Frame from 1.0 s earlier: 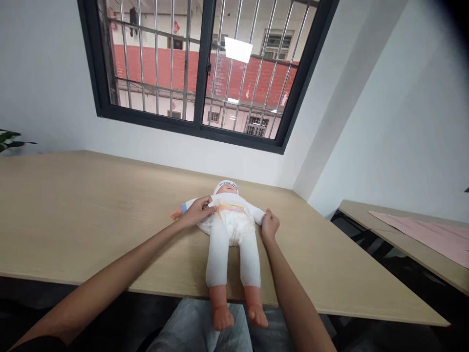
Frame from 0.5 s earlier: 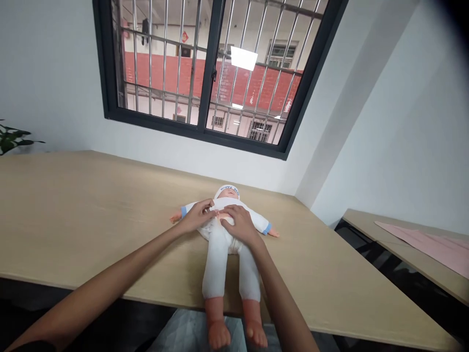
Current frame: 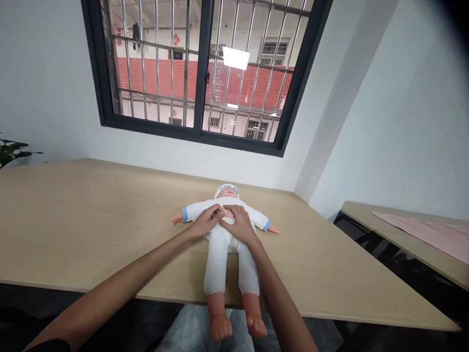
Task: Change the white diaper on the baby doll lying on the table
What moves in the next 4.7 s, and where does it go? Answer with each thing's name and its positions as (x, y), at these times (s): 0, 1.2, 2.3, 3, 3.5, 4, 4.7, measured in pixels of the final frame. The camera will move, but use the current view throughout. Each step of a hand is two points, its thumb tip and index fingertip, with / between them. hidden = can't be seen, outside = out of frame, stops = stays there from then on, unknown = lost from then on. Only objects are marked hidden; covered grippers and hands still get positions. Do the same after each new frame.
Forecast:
right hand: (222, 219)/(223, 208) (232, 212)/(237, 210) (232, 214)/(231, 205) (229, 217)/(229, 203) (231, 215)/(230, 203) stops

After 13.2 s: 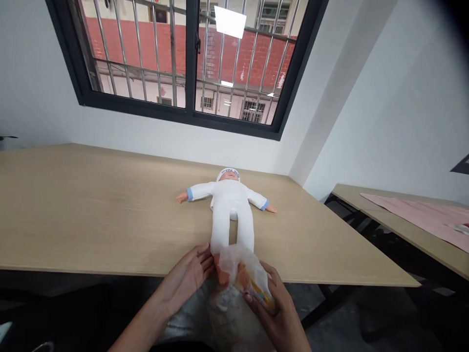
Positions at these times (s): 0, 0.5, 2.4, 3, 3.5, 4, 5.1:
baby doll in white outfit: (232, 204) (230, 205) (226, 203) (229, 188) (235, 183) (238, 183) (238, 179)
white diaper with orange print: (242, 282) (252, 283) hidden (292, 241) (249, 234) (234, 231) (220, 245)
right hand: (249, 296)/(244, 273) (259, 298)/(254, 275) unknown

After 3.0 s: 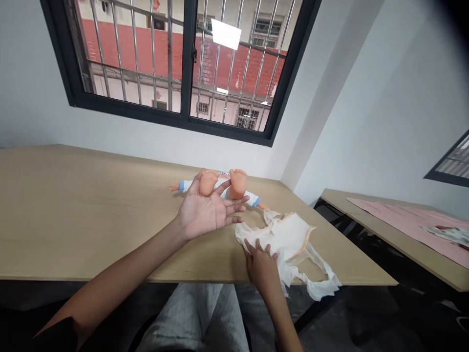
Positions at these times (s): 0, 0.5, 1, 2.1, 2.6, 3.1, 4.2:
baby doll in white outfit: (221, 192) (227, 187) (231, 187) (230, 183) (230, 195) (222, 208) (222, 211)
white diaper with orange print: (282, 244) (241, 237) (226, 235) (212, 249) (208, 245) (205, 240) (205, 241)
left hand: (212, 174)/(240, 181) (220, 147)/(245, 154) (224, 144)/(249, 153) (226, 149)/(251, 159) (220, 180)/(248, 191) (213, 242)/(227, 252) (214, 258)/(225, 259)
right hand: (250, 254)/(245, 241) (223, 272)/(213, 253) (216, 220)/(217, 208) (205, 222)/(201, 207) unknown

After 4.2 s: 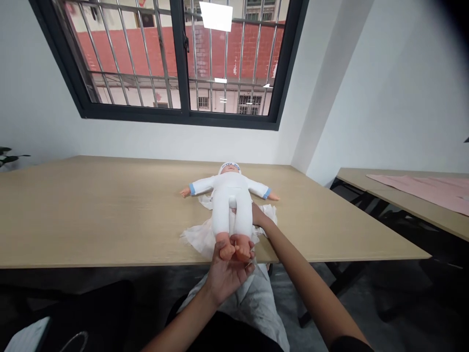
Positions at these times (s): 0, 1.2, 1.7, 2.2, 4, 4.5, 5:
white diaper with orange print: (220, 228) (222, 228) (222, 228) (223, 228) (233, 219) (241, 197) (233, 191)
left hand: (228, 240)/(239, 240) (229, 240)/(241, 241) (222, 239)/(240, 235) (211, 259)/(238, 246) (207, 229)/(218, 210) unknown
right hand: (233, 211)/(234, 205) (236, 211)/(237, 208) (235, 211)/(235, 204) (253, 198)/(251, 202) (260, 227)/(249, 223) (256, 205)/(253, 205) (250, 187)/(248, 190)

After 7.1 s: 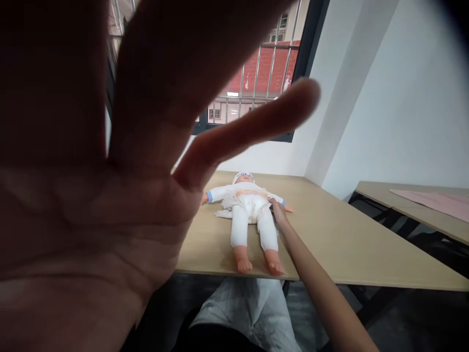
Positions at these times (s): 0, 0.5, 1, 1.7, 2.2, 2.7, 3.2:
right hand: (270, 198)/(266, 202) (271, 198)/(266, 202) (269, 196)/(263, 199) (267, 204)/(265, 208) (268, 216)/(264, 208) (268, 219)/(264, 208) (270, 213)/(267, 205)

